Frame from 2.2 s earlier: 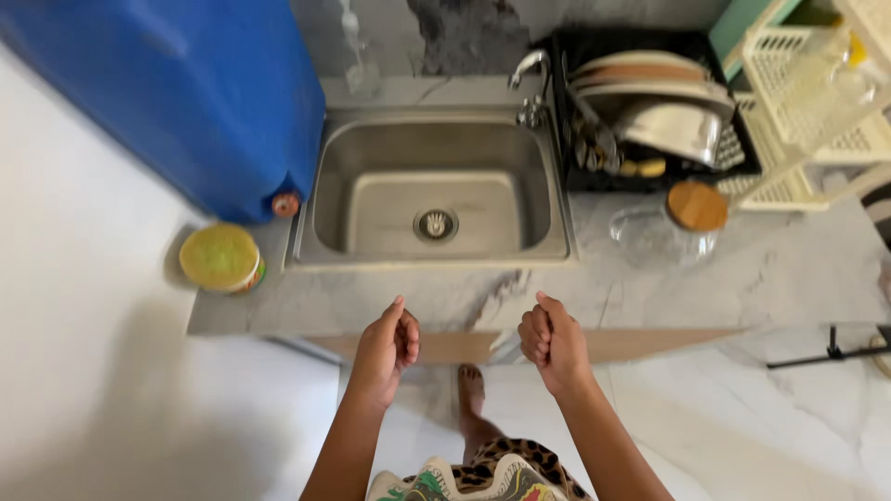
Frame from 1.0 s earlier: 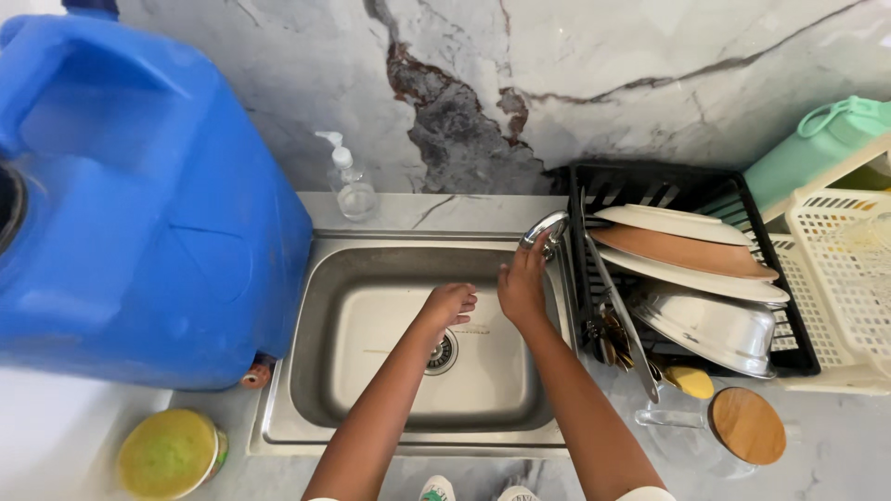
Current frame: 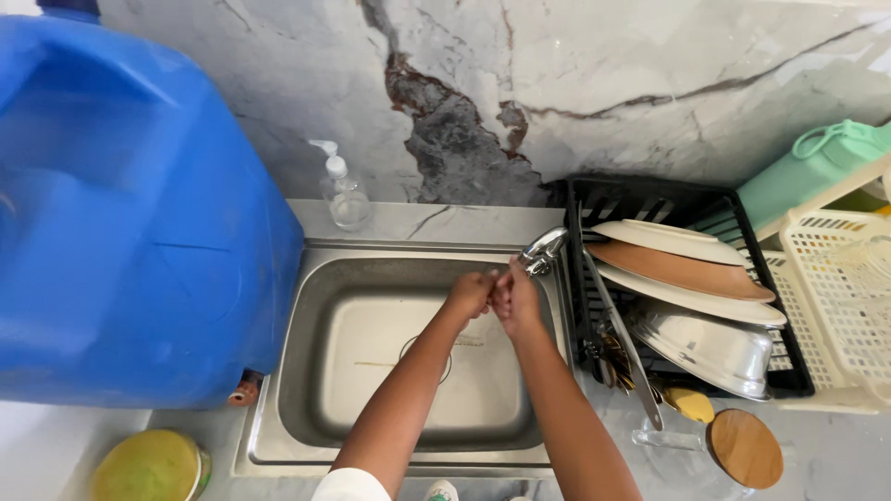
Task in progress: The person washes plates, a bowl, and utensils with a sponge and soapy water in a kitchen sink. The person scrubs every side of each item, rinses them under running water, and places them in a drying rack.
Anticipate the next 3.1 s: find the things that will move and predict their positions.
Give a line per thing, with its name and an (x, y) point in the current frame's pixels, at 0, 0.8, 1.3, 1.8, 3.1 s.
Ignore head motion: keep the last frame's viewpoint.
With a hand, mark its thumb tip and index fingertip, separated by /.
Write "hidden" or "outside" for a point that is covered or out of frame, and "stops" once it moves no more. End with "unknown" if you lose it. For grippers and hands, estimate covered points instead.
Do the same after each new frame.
left hand: (500, 277)/(503, 294) (509, 284)/(515, 291) (504, 274)/(511, 281) (523, 280)/(531, 288) (510, 267)/(518, 273)
right hand: (519, 260)/(502, 290) (521, 273)/(503, 290) (516, 271)/(500, 281) (484, 420)/(480, 418) (477, 430)/(487, 440)

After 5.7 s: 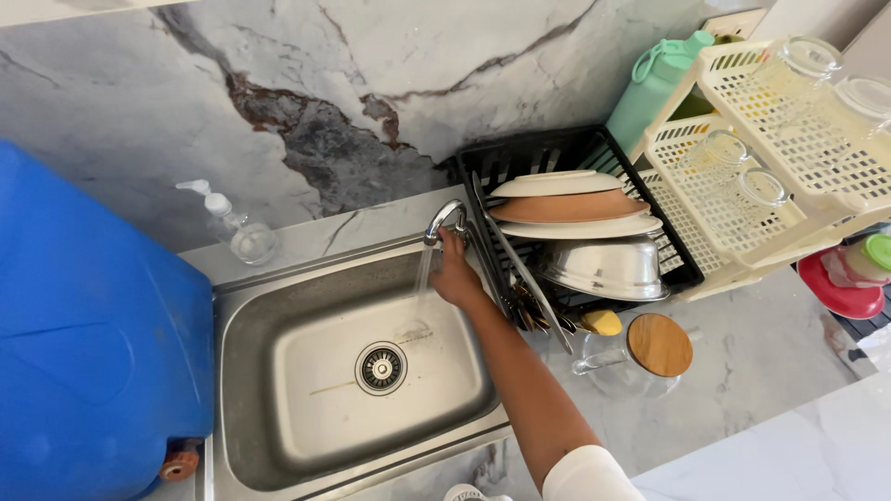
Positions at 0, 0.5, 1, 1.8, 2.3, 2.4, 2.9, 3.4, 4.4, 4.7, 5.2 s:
round yellow sponge: hidden (273, 445) (426, 297) (433, 294) (431, 288) (426, 285) (340, 425) (338, 422) (337, 424) (336, 427) (337, 433)
clear glass teapot: (633, 363) (633, 363) (633, 363) (633, 363) (633, 363) (633, 363) (633, 363) (633, 363) (472, 364) (426, 364) (435, 349)
round wooden lid: (659, 345) (659, 345) (659, 345) (659, 345) (659, 345) (659, 345) (659, 345) (659, 345) (475, 339) (427, 337) (435, 339)
right hand: (434, 284)/(442, 239) (425, 287)/(426, 276) (431, 277)/(417, 267) (427, 266)/(427, 262) (441, 252)/(437, 248) (454, 256)/(445, 238) (437, 290)/(458, 246) (454, 417)/(448, 395) unknown

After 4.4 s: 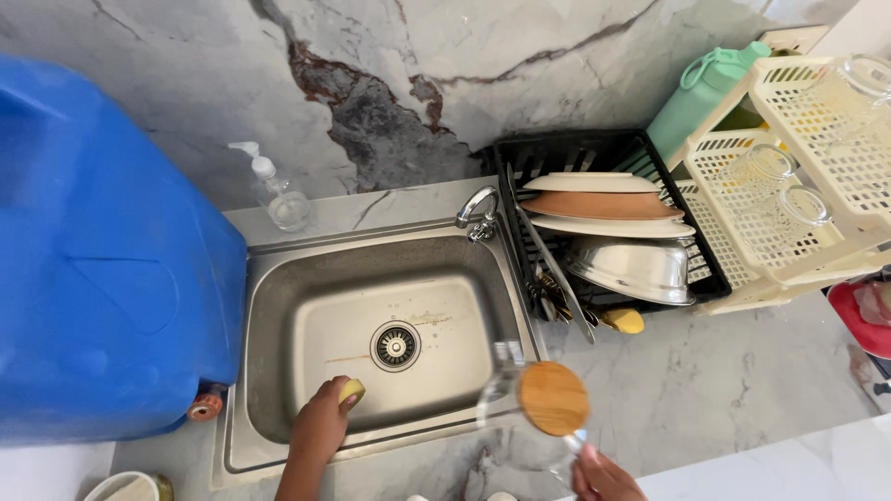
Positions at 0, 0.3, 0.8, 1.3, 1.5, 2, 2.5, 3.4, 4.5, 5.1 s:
round yellow sponge: (349, 391) (348, 395) (348, 400) (349, 398) (349, 397) (371, 389) (445, 388) (397, 317) (432, 332) (436, 343)
clear glass teapot: (487, 347) (443, 341) (451, 331) (448, 329) (448, 329) (448, 329) (451, 345) (461, 333) stops
round wooden lid: (493, 323) (446, 315) (451, 322) (457, 316) (455, 317) (453, 329) (449, 330) (431, 328) hidden hidden
left hand: (351, 404)/(350, 392) (351, 405)/(349, 391) (352, 408)/(351, 393) (352, 409)/(349, 394) (353, 407)/(349, 391) (373, 396)/(375, 365) (441, 346)/(447, 337) (419, 335)/(402, 327) (448, 352)/(437, 320) (442, 349)/(440, 328)

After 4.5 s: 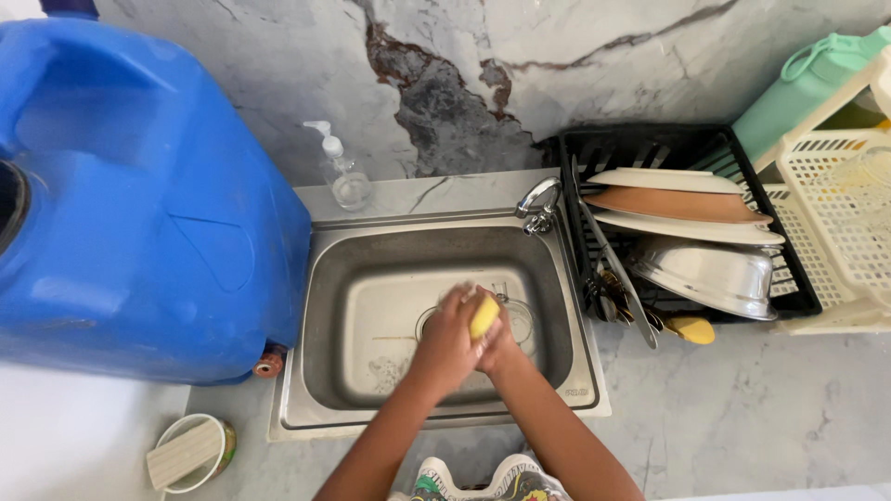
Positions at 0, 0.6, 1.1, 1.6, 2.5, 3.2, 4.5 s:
round yellow sponge: (483, 317) (486, 328) (426, 306) (417, 296) (376, 351) (370, 338) (454, 283)
clear glass teapot: (510, 323) (510, 323) (510, 323) (510, 323) (503, 326) (489, 328) (464, 328)
round wooden lid: hidden hidden (424, 314) (432, 306) (375, 365) (372, 358) (388, 370)
left hand: (497, 338)/(488, 306) (493, 335)/(491, 314) (440, 300)/(442, 308) (444, 295)/(442, 301) (386, 368)/(374, 361) (375, 353)/(361, 329) (467, 295)/(464, 281)
right hand: (500, 310)/(480, 302) (488, 300)/(468, 307) (458, 309)/(453, 307) (465, 302)/(458, 317) (492, 365)/(499, 343) (495, 362)/(492, 355) (456, 376)/(464, 377)

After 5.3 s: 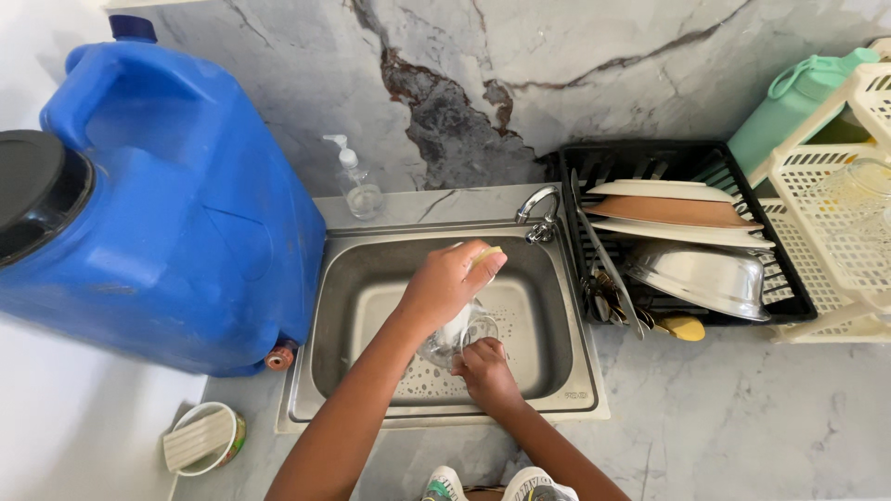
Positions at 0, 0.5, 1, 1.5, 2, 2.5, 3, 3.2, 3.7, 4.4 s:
round yellow sponge: (487, 256) (466, 249) (462, 250) (457, 257) (433, 286) (449, 301) (432, 324) (427, 298) (431, 333) (421, 300)
clear glass teapot: (458, 335) (452, 333) (450, 332) (451, 334) (451, 336) (465, 326) (473, 324) (449, 332) (458, 325) (430, 295)
left hand: (502, 265)/(492, 274) (486, 245)/(460, 265) (475, 244)/(475, 262) (475, 263)/(469, 274) (449, 280)/(445, 297) (455, 311)/(450, 295) (421, 309)/(444, 317) (426, 286)/(450, 311) (412, 306)/(447, 328) (391, 283)/(432, 285)
right hand: (463, 371)/(469, 379) (461, 371)/(467, 381) (460, 370)/(466, 383) (460, 371)/(464, 382) (449, 379)/(456, 377) (465, 369)/(467, 375) (465, 372)/(478, 369) (455, 386)/(461, 384) (459, 378)/(467, 378) (459, 340)/(473, 301)

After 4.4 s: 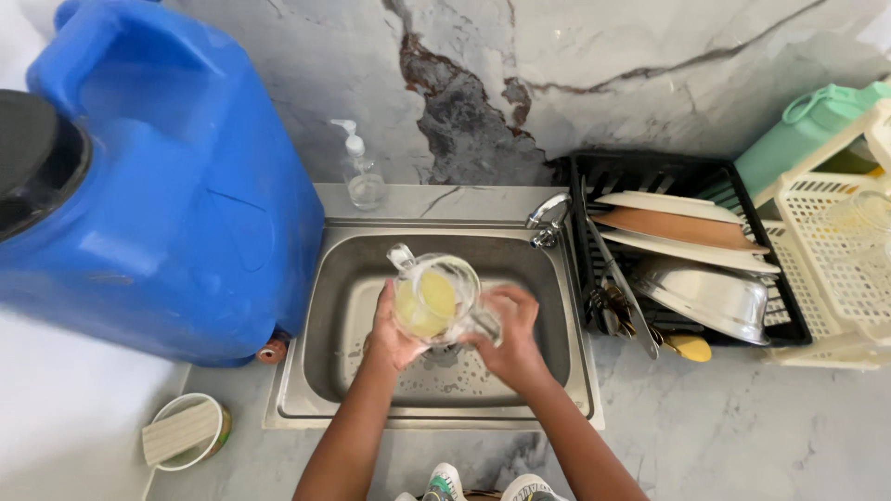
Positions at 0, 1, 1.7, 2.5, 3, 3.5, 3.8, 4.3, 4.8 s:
round yellow sponge: (425, 302) (460, 290) (464, 294) (478, 340) (474, 356) (478, 333) (480, 318) (508, 278) (531, 259)
clear glass teapot: (437, 299) (492, 298) (471, 317) (486, 324) (479, 325) (469, 327) stops
left hand: (395, 283)/(436, 286) (471, 316)/(469, 302) (463, 340)/(474, 313) (476, 383)/(478, 372) (461, 373)/(474, 361) (446, 371)/(467, 352) (489, 316)/(481, 308) (509, 262)/(508, 266) (524, 274)/(524, 272)
right hand: (463, 347)/(480, 308) (495, 350)/(506, 363) (508, 380)/(494, 387) (518, 368)/(514, 383) (508, 361)/(523, 350) (519, 339)/(530, 315) (526, 277)/(544, 245) (533, 284)/(531, 246) (536, 312)/(521, 258)

